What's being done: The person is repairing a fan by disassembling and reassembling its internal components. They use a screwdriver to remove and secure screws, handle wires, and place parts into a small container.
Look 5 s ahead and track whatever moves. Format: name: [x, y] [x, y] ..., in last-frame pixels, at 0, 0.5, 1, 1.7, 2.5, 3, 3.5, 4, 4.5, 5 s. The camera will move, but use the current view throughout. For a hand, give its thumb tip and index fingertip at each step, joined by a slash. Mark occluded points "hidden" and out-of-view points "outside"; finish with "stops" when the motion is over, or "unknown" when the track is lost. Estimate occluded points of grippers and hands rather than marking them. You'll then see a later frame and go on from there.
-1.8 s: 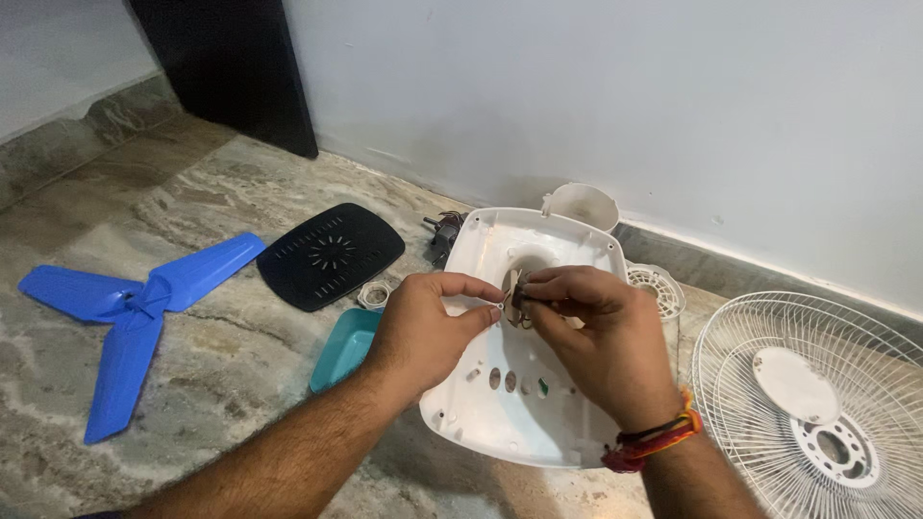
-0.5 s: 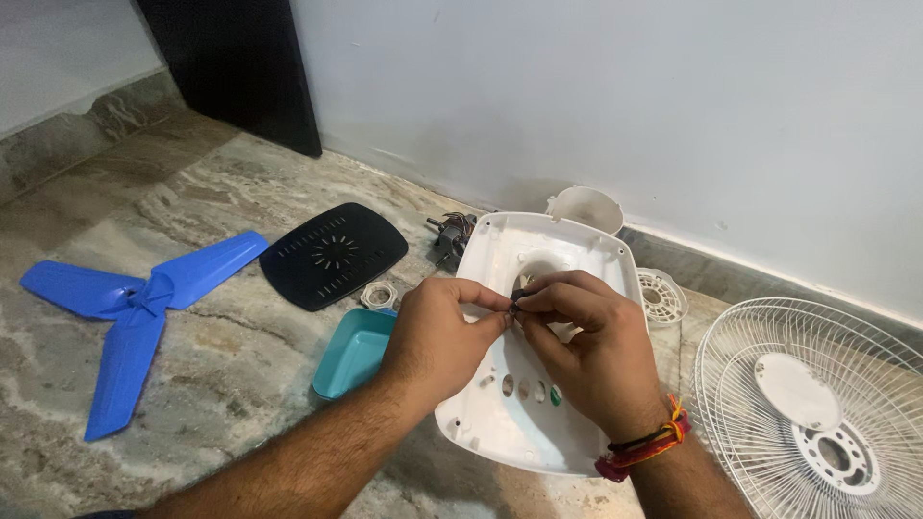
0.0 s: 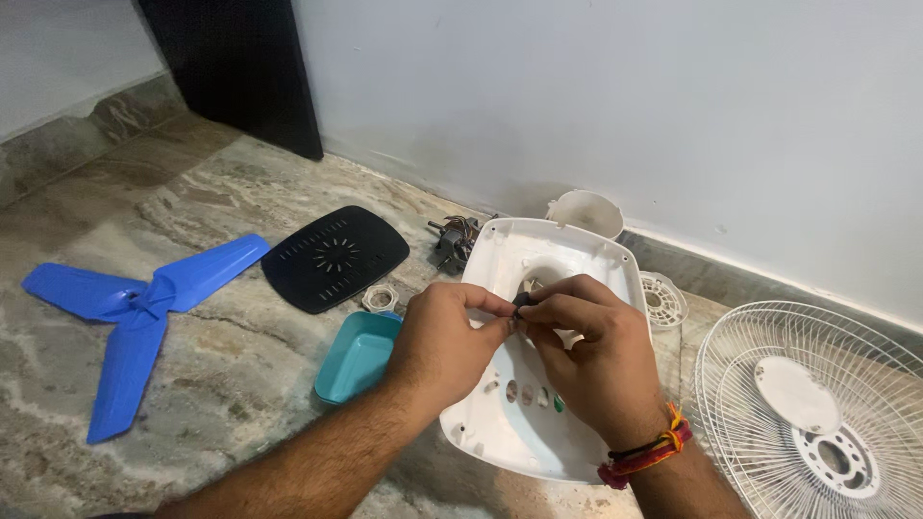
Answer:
white plastic fan base: [544, 347] [543, 345] [534, 342] [526, 324] [536, 327] [540, 335] [540, 338] [541, 339] stops
green-handled screwdriver: hidden hidden hidden hidden hidden [593, 281] [578, 290] [575, 292] [562, 302] [560, 303]
small black wired capacitor: [524, 303] [522, 301] [520, 311] [504, 298] [518, 300] [524, 307] [525, 311] [526, 313] [530, 316] [533, 319]
left hand: [509, 324]/[508, 319] [506, 314]/[504, 313] [508, 311]/[503, 309] [487, 294]/[487, 298] [504, 296]/[502, 296] [507, 304]/[509, 303] [510, 306]/[509, 308] [510, 306]/[511, 308] [511, 309]/[510, 310] [516, 313]/[511, 311]
right hand: [531, 327]/[523, 315] [525, 329]/[519, 315] [550, 327]/[517, 313] [675, 308]/[664, 297] [636, 327]/[644, 330] [600, 284]/[600, 261] [579, 293]/[578, 271] [572, 296]/[576, 273] [571, 298]/[573, 258] [574, 299]/[559, 260]

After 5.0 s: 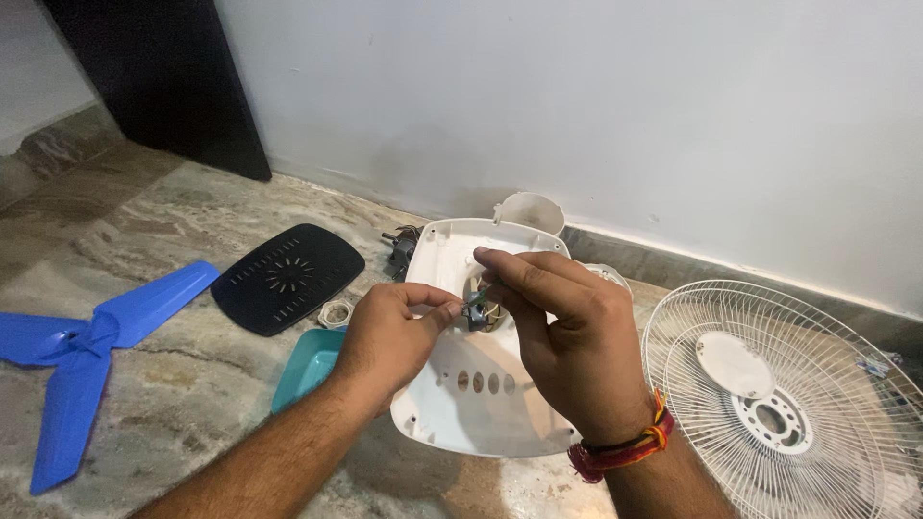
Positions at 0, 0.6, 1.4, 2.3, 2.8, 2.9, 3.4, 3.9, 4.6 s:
green-handled screwdriver: [485, 293] [488, 287] [486, 292] [484, 298] [481, 299] [481, 298] [492, 294] [494, 289] [497, 275]

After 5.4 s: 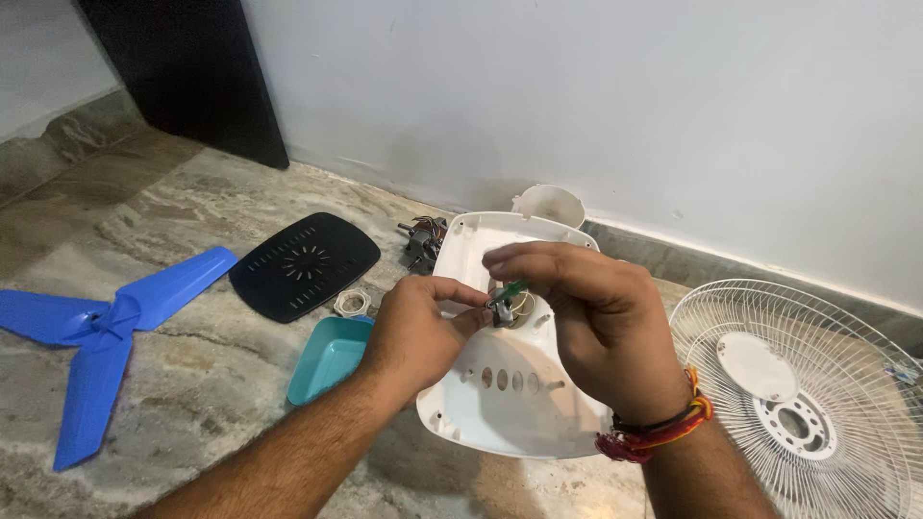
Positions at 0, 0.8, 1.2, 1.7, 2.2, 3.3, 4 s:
green-handled screwdriver: [512, 290] [529, 269] [518, 281] [515, 288] [511, 287] [531, 272] [504, 287]
right hand: [545, 280]/[502, 271] [504, 275]/[517, 250] [540, 271]/[501, 248] [526, 280]/[508, 271] [523, 271]/[517, 253] [553, 262]/[518, 230] [529, 278]/[504, 272]

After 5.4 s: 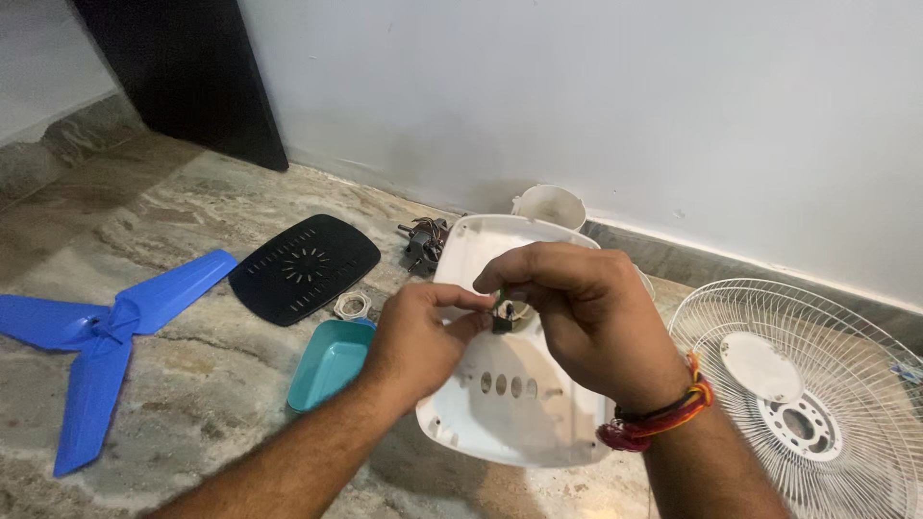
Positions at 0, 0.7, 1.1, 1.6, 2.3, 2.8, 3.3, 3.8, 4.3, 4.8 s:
green-handled screwdriver: [500, 296] [515, 271] [533, 289] [513, 289] [489, 290] [494, 294] [499, 297] [504, 301] [500, 298] [497, 296]
right hand: [526, 284]/[489, 284] [497, 270]/[511, 246] [526, 299]/[527, 274] [515, 314]/[529, 319] [533, 307]/[519, 299] [515, 314]/[531, 309] [533, 309]/[523, 309] [511, 306]/[523, 331] [532, 297]/[514, 308] [506, 320]/[527, 293]

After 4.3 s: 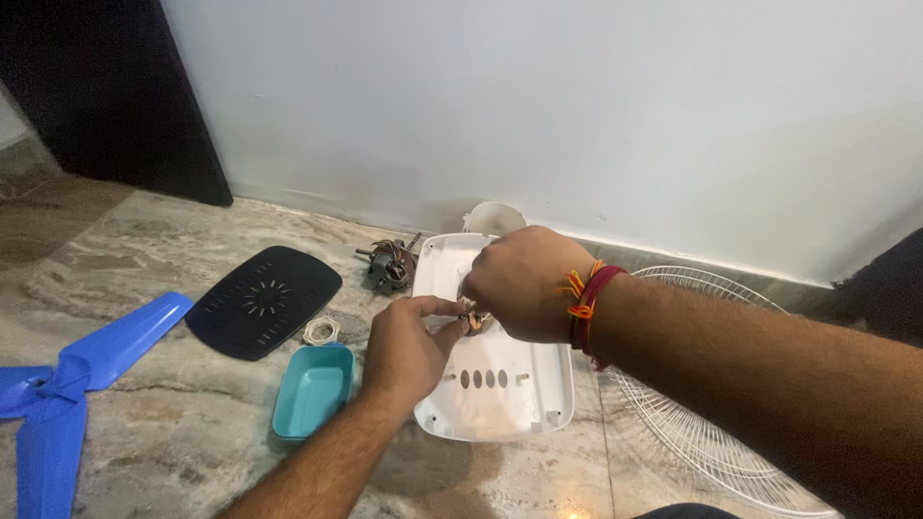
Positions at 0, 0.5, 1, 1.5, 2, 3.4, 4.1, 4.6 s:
white plastic fan base: [492, 337] [486, 328] [488, 335] [487, 337] [487, 340] [479, 333] stops
right hand: [502, 294]/[487, 305] [481, 317]/[495, 293] [502, 304]/[493, 303] [489, 324]/[491, 301] [481, 317]/[496, 296] [472, 312]/[480, 309] stops

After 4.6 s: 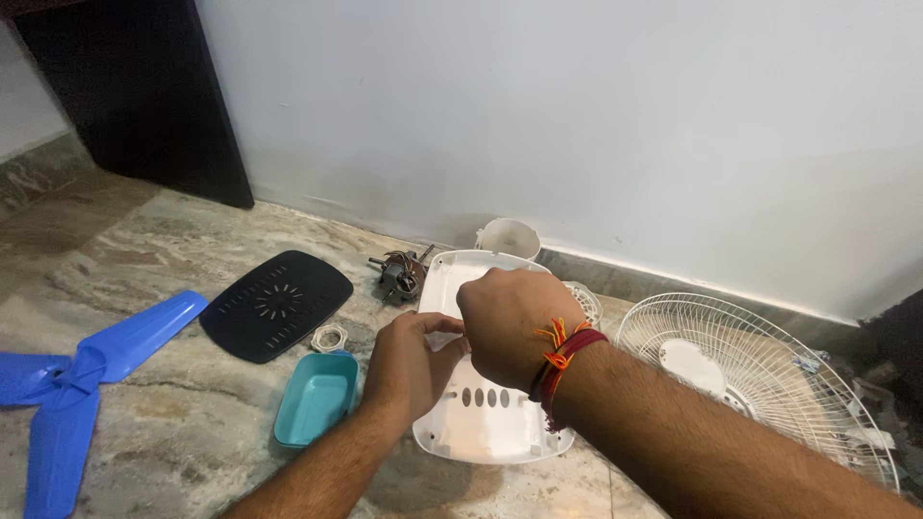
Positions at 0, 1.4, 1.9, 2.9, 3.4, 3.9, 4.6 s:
right hand: [490, 342]/[498, 333] [492, 340]/[506, 335] [502, 353]/[499, 340] [509, 336]/[510, 322] [502, 334]/[512, 339] [520, 341]/[515, 340] [508, 350]/[507, 358]

